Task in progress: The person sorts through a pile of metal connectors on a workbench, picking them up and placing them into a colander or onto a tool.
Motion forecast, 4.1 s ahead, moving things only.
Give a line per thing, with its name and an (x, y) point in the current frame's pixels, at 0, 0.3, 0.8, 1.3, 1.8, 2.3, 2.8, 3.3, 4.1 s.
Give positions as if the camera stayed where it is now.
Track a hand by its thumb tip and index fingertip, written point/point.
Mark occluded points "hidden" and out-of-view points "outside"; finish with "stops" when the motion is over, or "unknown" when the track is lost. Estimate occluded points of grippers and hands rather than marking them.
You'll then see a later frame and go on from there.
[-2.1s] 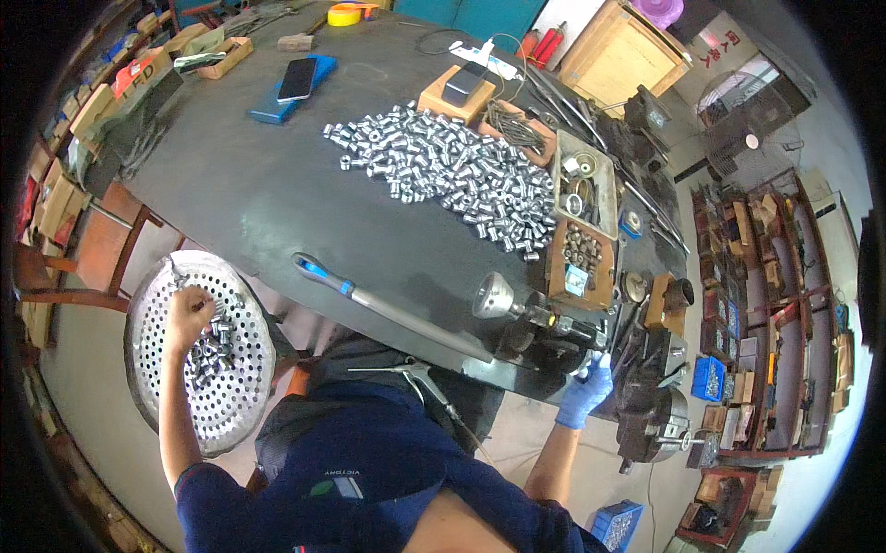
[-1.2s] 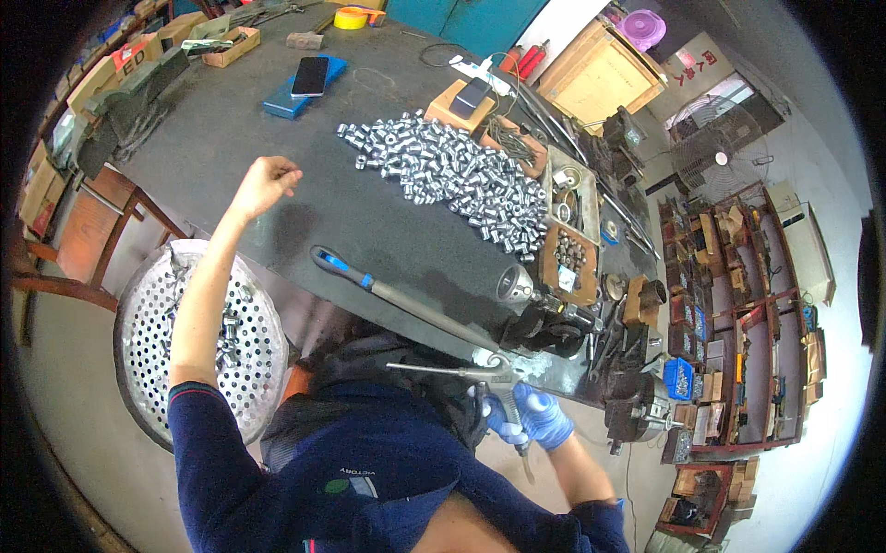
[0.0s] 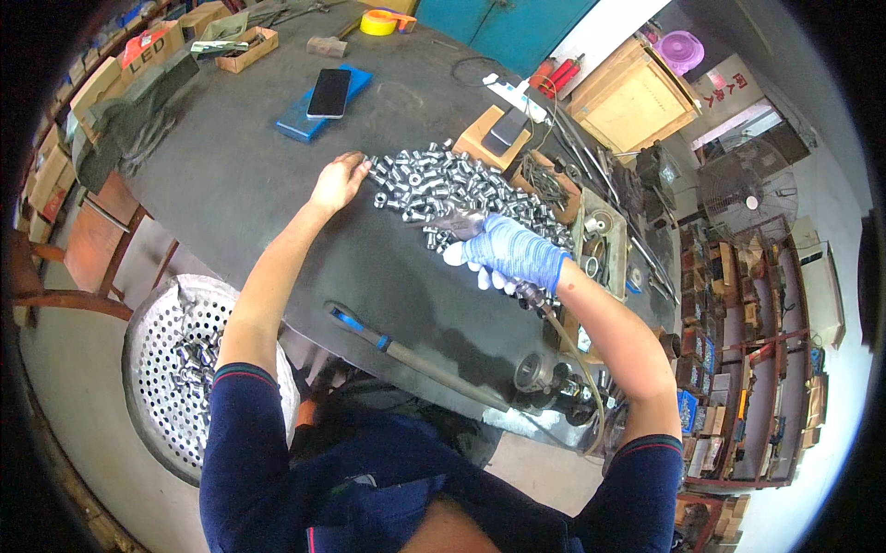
metal air blow gun: (464, 224) (500, 202) (530, 194) (540, 214) (524, 254) (526, 250) (498, 227) (379, 200) (542, 252)
pile of silver metal connectors: (450, 189) (452, 196) (461, 216) (483, 241) (471, 244) (470, 233) (452, 253) (452, 253) (481, 240)
left hand: (368, 165)/(361, 158) (400, 158)/(395, 144) (420, 179)/(430, 165) (442, 242)/(462, 229) (358, 217)/(352, 196) (444, 205)/(436, 179) (273, 268)/(265, 249) (319, 275)/(337, 248) (438, 245)/(435, 220)
right hand: (458, 258)/(461, 258) (485, 227)/(485, 232) (514, 212)/(505, 204) (527, 237)/(522, 227) (516, 279)/(531, 276) (515, 274)/(523, 277) (495, 257)/(479, 234) (375, 238)/(393, 229) (535, 277)/(549, 265)

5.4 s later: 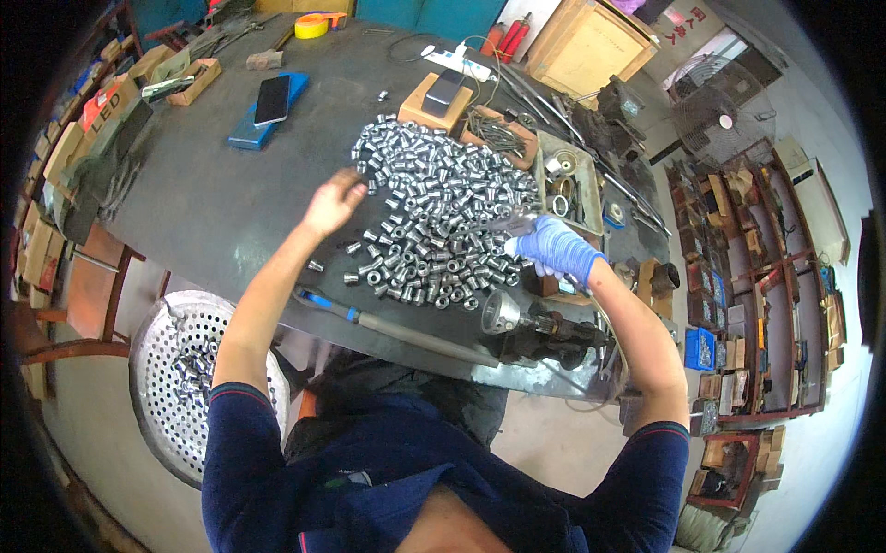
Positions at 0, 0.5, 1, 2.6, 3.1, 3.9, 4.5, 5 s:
metal air blow gun: (516, 225) (514, 235) (548, 265) (503, 181) (548, 256) (546, 225) (461, 142) (403, 127)
pile of silver metal connectors: (443, 207) (446, 208) (452, 213) (438, 226) (455, 208) (446, 219) (446, 219) (445, 230)
left hand: (362, 189)/(358, 175) (418, 248)/(414, 209) (438, 299)/(454, 287) (347, 231)/(341, 219) (467, 265)/(469, 236) (301, 152)/(291, 138) (263, 192)/(260, 169) (364, 188)/(362, 170)
right hand: (513, 247)/(519, 248) (507, 263)/(511, 253) (541, 287)/(557, 290) (501, 210)/(519, 205) (546, 273)/(553, 270) (534, 247)/(527, 229) (445, 166)/(442, 150) (397, 153)/(407, 149)

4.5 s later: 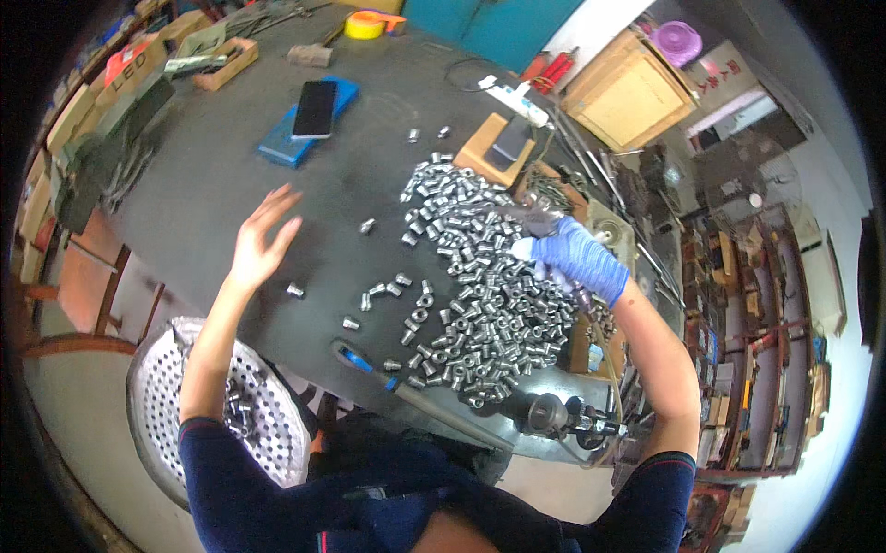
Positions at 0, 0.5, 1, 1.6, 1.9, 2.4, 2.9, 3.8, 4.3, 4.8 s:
metal air blow gun: (537, 223) (479, 193) (402, 237) (599, 315) (612, 360) (617, 362) (594, 337) (564, 321) (580, 343) (609, 331)
pile of silver metal connectors: (487, 283) (489, 295) (484, 303) (502, 288) (507, 276) (506, 291) (516, 300) (499, 291) (503, 311) (503, 311)
left hand: (300, 228)/(297, 197) (412, 238)/(410, 214) (434, 271)/(436, 246) (448, 292)/(451, 262) (505, 355)/(514, 321) (487, 410)/(505, 380) (477, 429)/(499, 405) (463, 400)/(482, 378) (396, 316)/(382, 287) (382, 313)/(368, 290)
right hand: (519, 249)/(512, 223) (471, 226)/(475, 214) (403, 277)/(424, 274) (591, 341)/(589, 326) (601, 382)/(605, 375) (605, 380)/(619, 390) (587, 358)/(592, 364) (555, 347)/(556, 345) (575, 367)/(585, 370) (599, 352)/(601, 351)

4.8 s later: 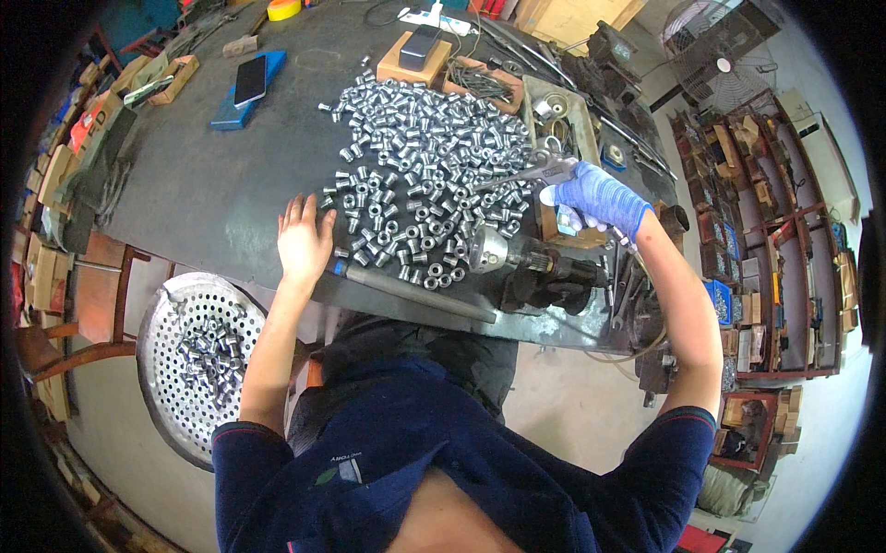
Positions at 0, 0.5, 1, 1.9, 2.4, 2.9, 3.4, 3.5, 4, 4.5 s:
metal air blow gun: (554, 171) (554, 182) (557, 190) (570, 207) (437, 140) (609, 197) (679, 205) (597, 310) (420, 344) (418, 340)
silver metal connector: hidden hidden hidden hidden hidden hidden hidden hidden (318, 212) (444, 252)
left hand: (327, 214)/(312, 197) (381, 292)/(380, 276) (379, 291)/(377, 273) (379, 288)/(373, 273) (373, 283)/(369, 270) (314, 207)/(308, 191) (297, 197)/(290, 179) (289, 217)/(286, 201) (316, 224)/(312, 212) (434, 259)/(442, 244)
right hand: (548, 195)/(555, 199) (551, 208)/(548, 199) (554, 219)/(563, 223) (571, 230)/(595, 245) (442, 165)/(468, 172) (597, 219)/(600, 217) (647, 225)/(644, 189) (573, 331)/(567, 284) (422, 367)/(436, 343) (597, 320)/(585, 322)

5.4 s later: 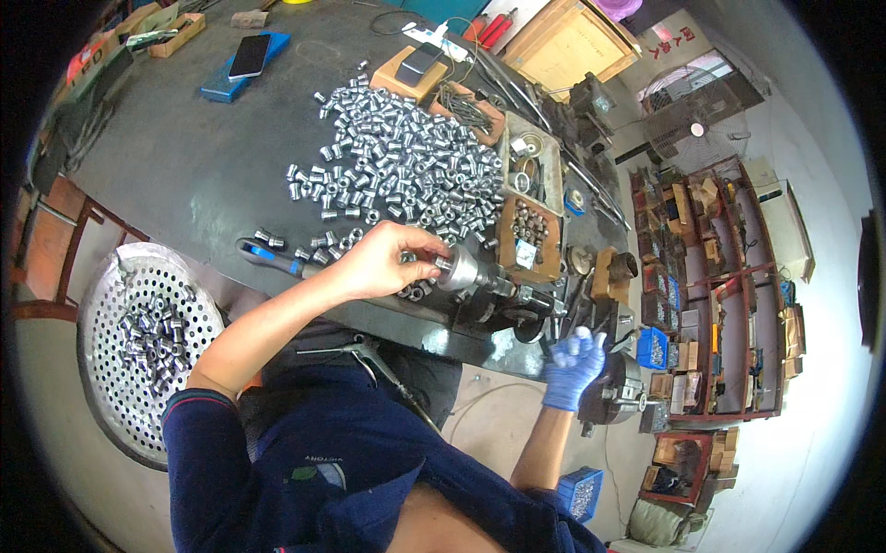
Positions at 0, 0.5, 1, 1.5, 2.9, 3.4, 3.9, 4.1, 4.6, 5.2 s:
silver metal connector: hidden hidden hidden hidden (293, 163) (302, 178) (440, 262) stops
left hand: (434, 272)/(445, 254) (437, 274)/(445, 255) (440, 264)/(436, 263) (443, 263)/(444, 254) (291, 174)/(293, 163) (302, 188)/(306, 177) (433, 259)/(440, 251) (432, 265)/(442, 251) (432, 270)/(439, 256) (436, 272)/(444, 254)
right hand: (607, 335)/(582, 332) (580, 281)/(562, 279) (614, 277)/(596, 272) (573, 297)/(557, 293) (564, 312)/(551, 310) (568, 312)/(553, 312) (566, 320)/(553, 319) (575, 332)/(556, 330) (612, 331)/(590, 326) (571, 285)/(555, 282)

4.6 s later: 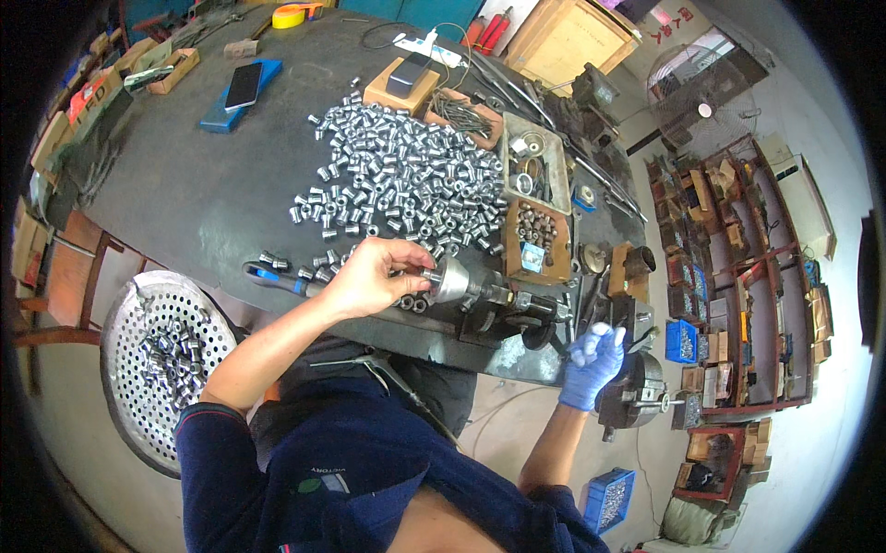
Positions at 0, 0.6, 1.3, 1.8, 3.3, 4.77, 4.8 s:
left hand: (427, 282)/(433, 267) (432, 284)/(439, 265) (426, 283)/(431, 271) (431, 265)/(414, 280) (428, 275)/(427, 274) (268, 248)/(264, 239) (268, 248)/(264, 239)
right hand: (625, 332)/(601, 328) (584, 285)/(567, 284) (605, 341)/(582, 340) (598, 339)/(577, 339) (620, 344)/(598, 338) (581, 316)/(567, 320) (580, 316)/(567, 320)

